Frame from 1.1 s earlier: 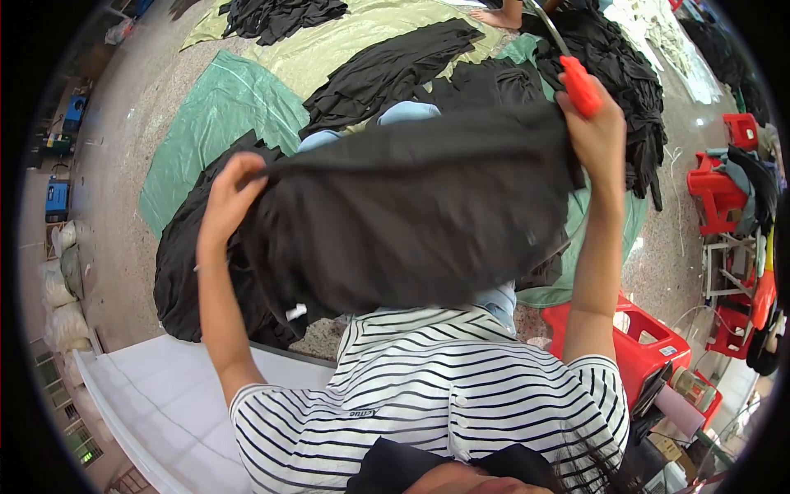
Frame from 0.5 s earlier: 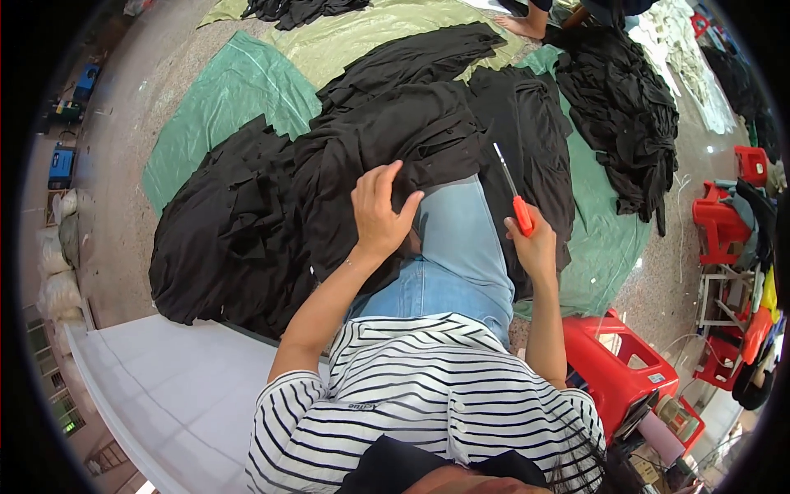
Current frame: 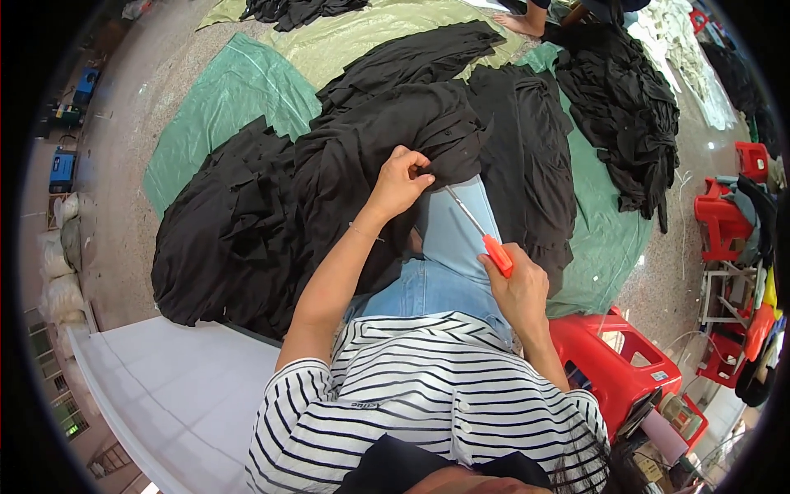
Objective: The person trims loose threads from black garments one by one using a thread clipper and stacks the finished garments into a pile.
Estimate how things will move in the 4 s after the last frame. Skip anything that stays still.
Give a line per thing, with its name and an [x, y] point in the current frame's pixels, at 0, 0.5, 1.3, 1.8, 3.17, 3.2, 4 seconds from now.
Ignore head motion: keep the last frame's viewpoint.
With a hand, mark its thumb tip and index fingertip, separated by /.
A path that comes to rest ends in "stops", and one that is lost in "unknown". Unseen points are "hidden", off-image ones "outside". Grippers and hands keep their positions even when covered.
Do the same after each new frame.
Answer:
thread clipper with orange handle: [486, 238] [486, 235] [506, 218] [511, 214] [504, 229] stops
left hand: [429, 178]/[424, 166] [431, 180]/[423, 170] [459, 181]/[466, 160] [459, 185]/[464, 161] [450, 160]/[454, 157] stops
right hand: [482, 257]/[501, 255] [481, 255]/[501, 258] [498, 236]/[517, 241] [501, 234]/[518, 234] [496, 249]/[514, 255] stops

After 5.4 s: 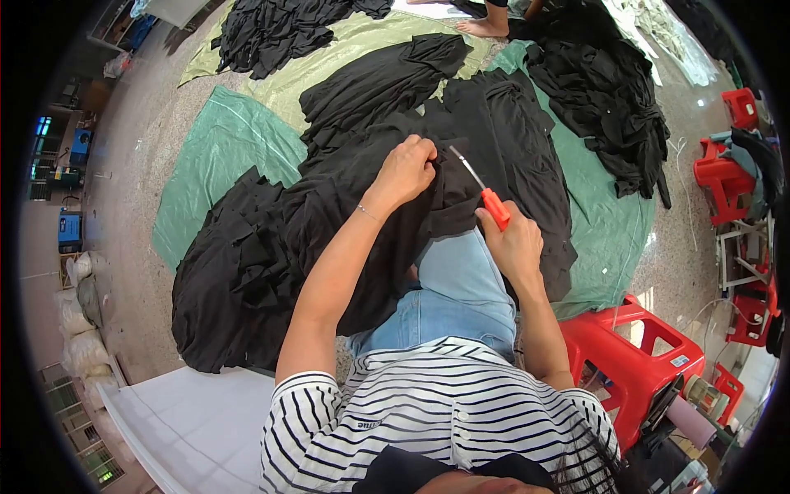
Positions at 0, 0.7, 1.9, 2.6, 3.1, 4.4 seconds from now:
thread clipper with orange handle: [486, 193] [543, 244] [664, 298] [515, 220] [473, 154] [557, 209]
black garment: [370, 191] [410, 196] [446, 28] hidden hidden hidden
left hand: [427, 164]/[429, 157] [439, 217]/[403, 161] [476, 126]/[467, 94] [431, 266]/[436, 251] [442, 270]/[442, 259] [441, 259]/[437, 249]
right hand: [479, 213]/[498, 217] [537, 256]/[551, 251] [649, 295]/[660, 296] [508, 236]/[521, 225] [481, 180]/[486, 154] [535, 236]/[548, 214]

